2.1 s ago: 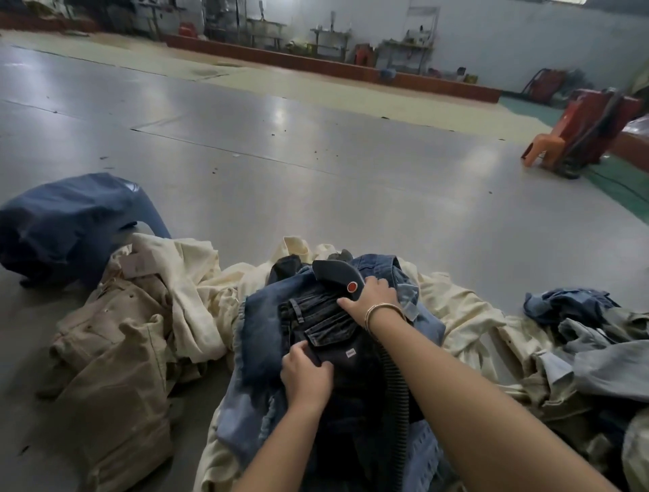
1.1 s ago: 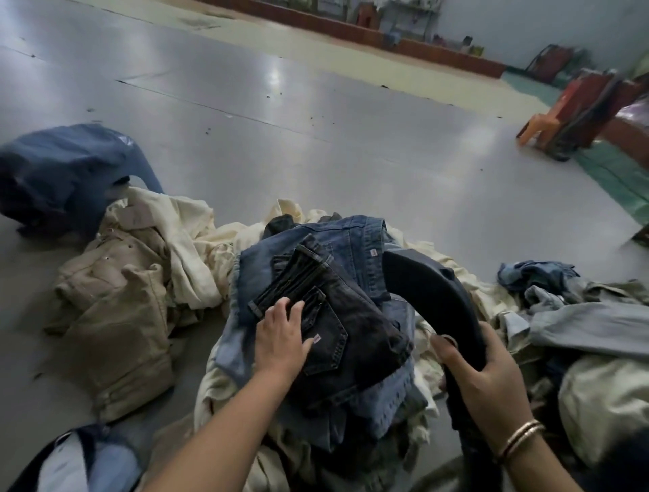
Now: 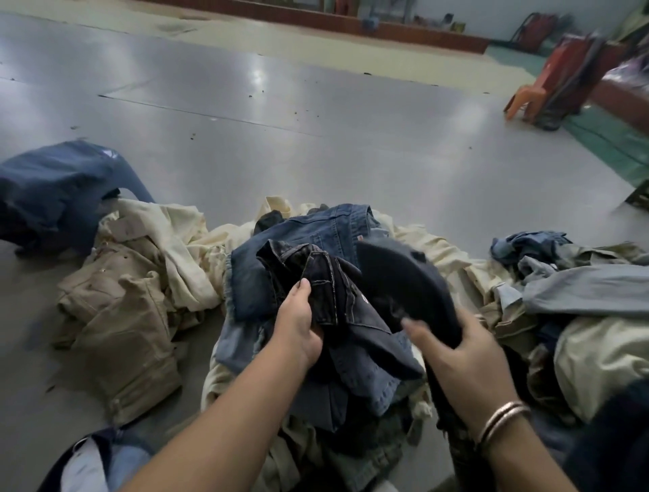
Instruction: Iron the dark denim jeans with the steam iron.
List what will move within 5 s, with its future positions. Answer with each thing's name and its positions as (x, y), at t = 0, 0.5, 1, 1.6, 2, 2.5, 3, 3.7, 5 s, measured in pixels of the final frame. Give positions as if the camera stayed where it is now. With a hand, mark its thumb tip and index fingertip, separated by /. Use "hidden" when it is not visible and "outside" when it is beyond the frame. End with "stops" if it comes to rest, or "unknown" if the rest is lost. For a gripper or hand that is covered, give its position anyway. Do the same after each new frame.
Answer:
black steam iron with hose: (416, 289) (383, 344) (414, 303) (390, 300) (392, 340) (385, 322) (385, 327) (406, 293) (388, 317)
dark denim jeans: (335, 304) (323, 292) (335, 312) (336, 323) (327, 320) (335, 330) (336, 335) (347, 332) (336, 337)
left hand: (308, 282)/(324, 274) (324, 315)/(329, 284) (324, 323)/(334, 290) (336, 330)/(351, 295) (321, 302)/(329, 301) (325, 302)/(347, 302) (331, 313)/(345, 301) (345, 325)/(357, 305) (324, 326)/(337, 303)
right hand: (402, 323)/(417, 325) (403, 381)/(398, 369) (418, 326)/(418, 333) (390, 309)/(396, 324) (391, 356)/(401, 367) (387, 337)/(394, 344) (387, 338)/(399, 355) (400, 300)/(407, 309) (387, 322)/(396, 340)

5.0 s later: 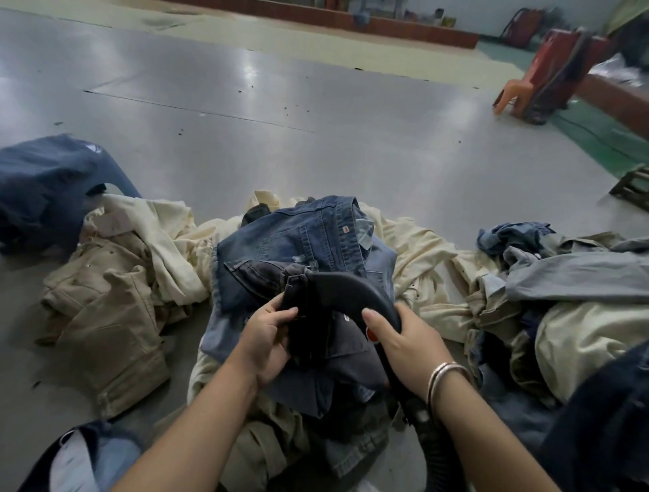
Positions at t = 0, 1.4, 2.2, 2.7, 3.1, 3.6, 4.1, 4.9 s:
black steam iron with hose: (363, 299) (371, 309) (368, 290) (370, 302) (371, 311) (386, 277) (381, 286) (420, 295)
dark denim jeans: (316, 323) (296, 284) (301, 286) (298, 282) (294, 277) (323, 308) (326, 319) (323, 327)
left hand: (304, 312)/(317, 290) (279, 272)/(307, 262) (282, 272)/(308, 257) (281, 267)/(307, 255) (281, 268)/(308, 255) (304, 289)/(317, 273) (305, 295)/(316, 279) (262, 302)/(274, 308)
right hand: (364, 306)/(373, 323) (371, 332)/(384, 342) (369, 310)/(378, 313) (371, 326)/(382, 328) (373, 341)/(385, 345) (386, 284)/(393, 292) (379, 293)/(385, 306) (417, 308)/(416, 315)

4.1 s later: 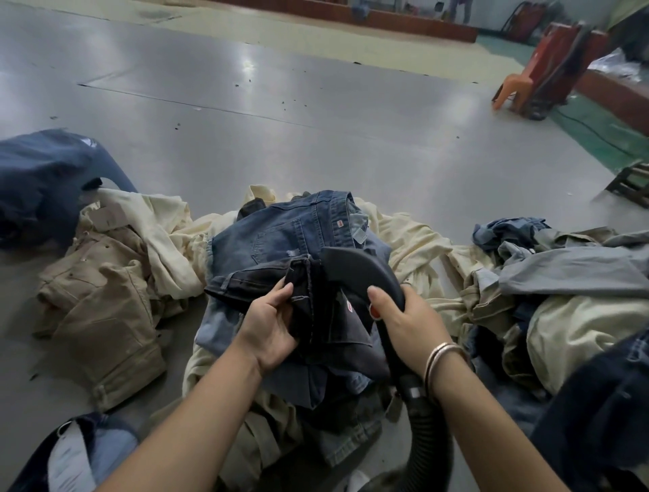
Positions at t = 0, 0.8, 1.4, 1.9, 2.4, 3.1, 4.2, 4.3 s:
black steam iron with hose: (371, 277) (410, 285) (418, 246) (380, 256) (387, 305) (383, 263) (375, 272) (382, 269)
dark denim jeans: (318, 309) (317, 319) (344, 311) (335, 334) (312, 314) (337, 332) (337, 339) (341, 338)
left hand: (298, 286)/(309, 270) (257, 294)/(269, 300) (326, 292)/(343, 283) (353, 306)/(363, 301) (286, 287)/(311, 277) (336, 289)/(341, 289) (345, 291)/(350, 291) (342, 290)/(343, 290)
right hand: (369, 284)/(375, 297) (406, 298)/(406, 305) (388, 279)/(399, 278) (354, 296)/(364, 285) (403, 328)/(394, 342) (383, 272)/(384, 298) (371, 276)/(379, 295) (379, 278)/(384, 298)

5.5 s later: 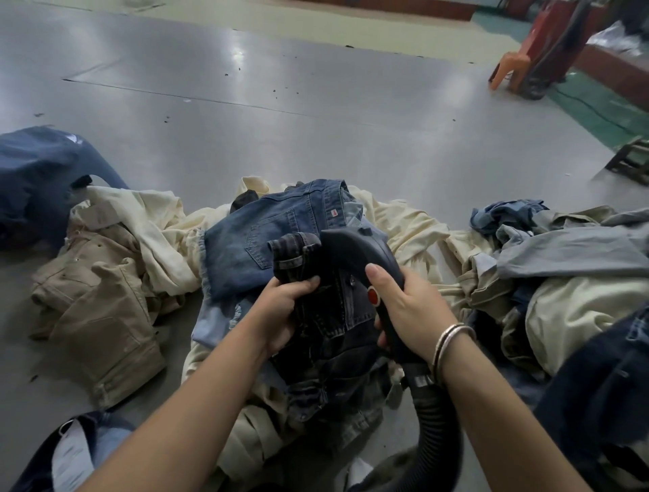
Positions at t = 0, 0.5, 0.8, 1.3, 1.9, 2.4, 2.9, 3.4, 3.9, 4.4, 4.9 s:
black steam iron with hose: (369, 260) (378, 265) (353, 286) (360, 247) (384, 269) (391, 242) (443, 229) (454, 255) (417, 261) (429, 271) (426, 279)
dark denim jeans: (331, 325) (327, 322) (309, 318) (322, 318) (324, 334) (334, 342) (341, 315) (327, 313) (307, 284) (305, 281) (306, 274)
left hand: (319, 281)/(328, 273) (299, 262)/(323, 265) (282, 252)/(311, 253) (309, 263)/(337, 269) (300, 323)/(305, 309) (338, 237)/(370, 271) (304, 295)/(328, 287) (260, 233)/(297, 244) (271, 264)/(261, 272) (367, 329)/(361, 296) (346, 292)/(343, 272)
right hand: (365, 265)/(374, 295) (380, 275)/(380, 301) (359, 300)/(366, 319) (358, 257)/(365, 282) (369, 287)/(382, 298) (347, 289)/(386, 262) (411, 275)/(422, 265) (426, 282)/(435, 276) (388, 294)/(408, 288) (400, 301)/(417, 295) (398, 308)/(414, 302)

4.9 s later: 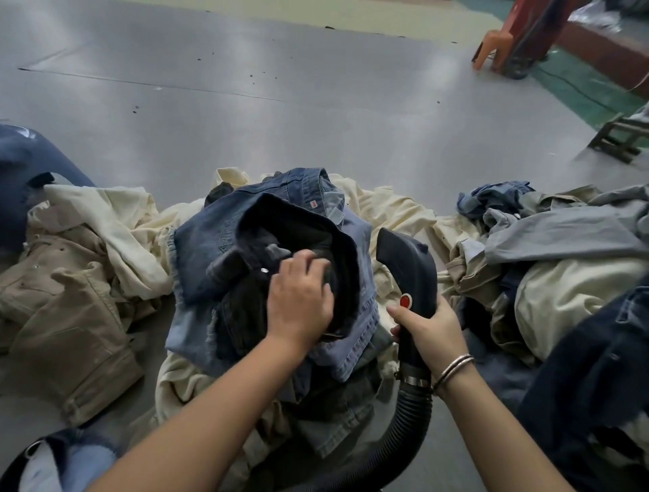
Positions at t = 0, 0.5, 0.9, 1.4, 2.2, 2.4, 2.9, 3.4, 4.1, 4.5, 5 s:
black steam iron with hose: (413, 272) (411, 272) (359, 305) (373, 261) (389, 261) (347, 292) (351, 285) (343, 282) (340, 259) (411, 245) (395, 216)
dark denim jeans: (284, 272) (277, 269) (270, 277) (269, 279) (274, 269) (275, 260) (275, 263) (272, 261) (272, 239) (290, 270) (308, 267)
left hand: (328, 290)/(324, 268) (309, 294)/(314, 283) (307, 311)/(318, 292) (283, 291)/(291, 303) (277, 254)/(285, 240) (270, 240)/(301, 237) (260, 239)/(297, 236) (260, 233)/(295, 229) (285, 240)/(315, 229) (281, 273)/(238, 265) (269, 241)/(293, 240)
right hand: (384, 305)/(401, 297) (384, 303)/(399, 299) (346, 341)/(359, 333) (352, 289)/(364, 287) (369, 300)/(385, 296) (342, 345)/(354, 326) (343, 334)/(355, 316) (337, 324)/(350, 310) (326, 297)/(342, 287) (380, 278)/(400, 276) (350, 264)/(382, 244)

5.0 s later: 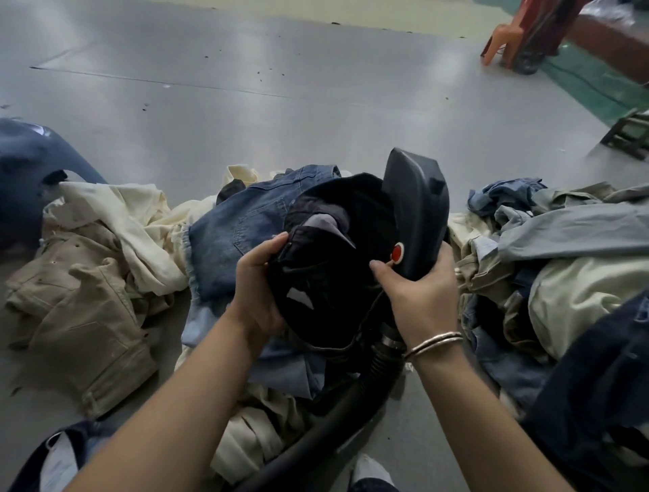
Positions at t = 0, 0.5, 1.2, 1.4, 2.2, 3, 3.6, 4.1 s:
black steam iron with hose: (418, 213) (422, 242) (385, 254) (385, 253) (391, 263) (340, 295) (365, 275) (362, 287)
dark denim jeans: (330, 264) (309, 292) (325, 316) (339, 326) (348, 392) (286, 259) (284, 295) (271, 274)
left hand: (291, 238)/(314, 237) (242, 264)/(275, 260) (302, 290)/(299, 293) (336, 318)/(295, 295) (378, 362)/(388, 366) (268, 273)/(294, 265) (271, 290)/(292, 279) (264, 266)/(285, 257)
right hand: (371, 261)/(404, 241) (395, 286)/(411, 270) (368, 300)/(379, 279) (368, 299)/(380, 280) (377, 309)/(391, 293) (342, 353)/(349, 327) (358, 326)/(369, 310) (364, 337)/(372, 318)

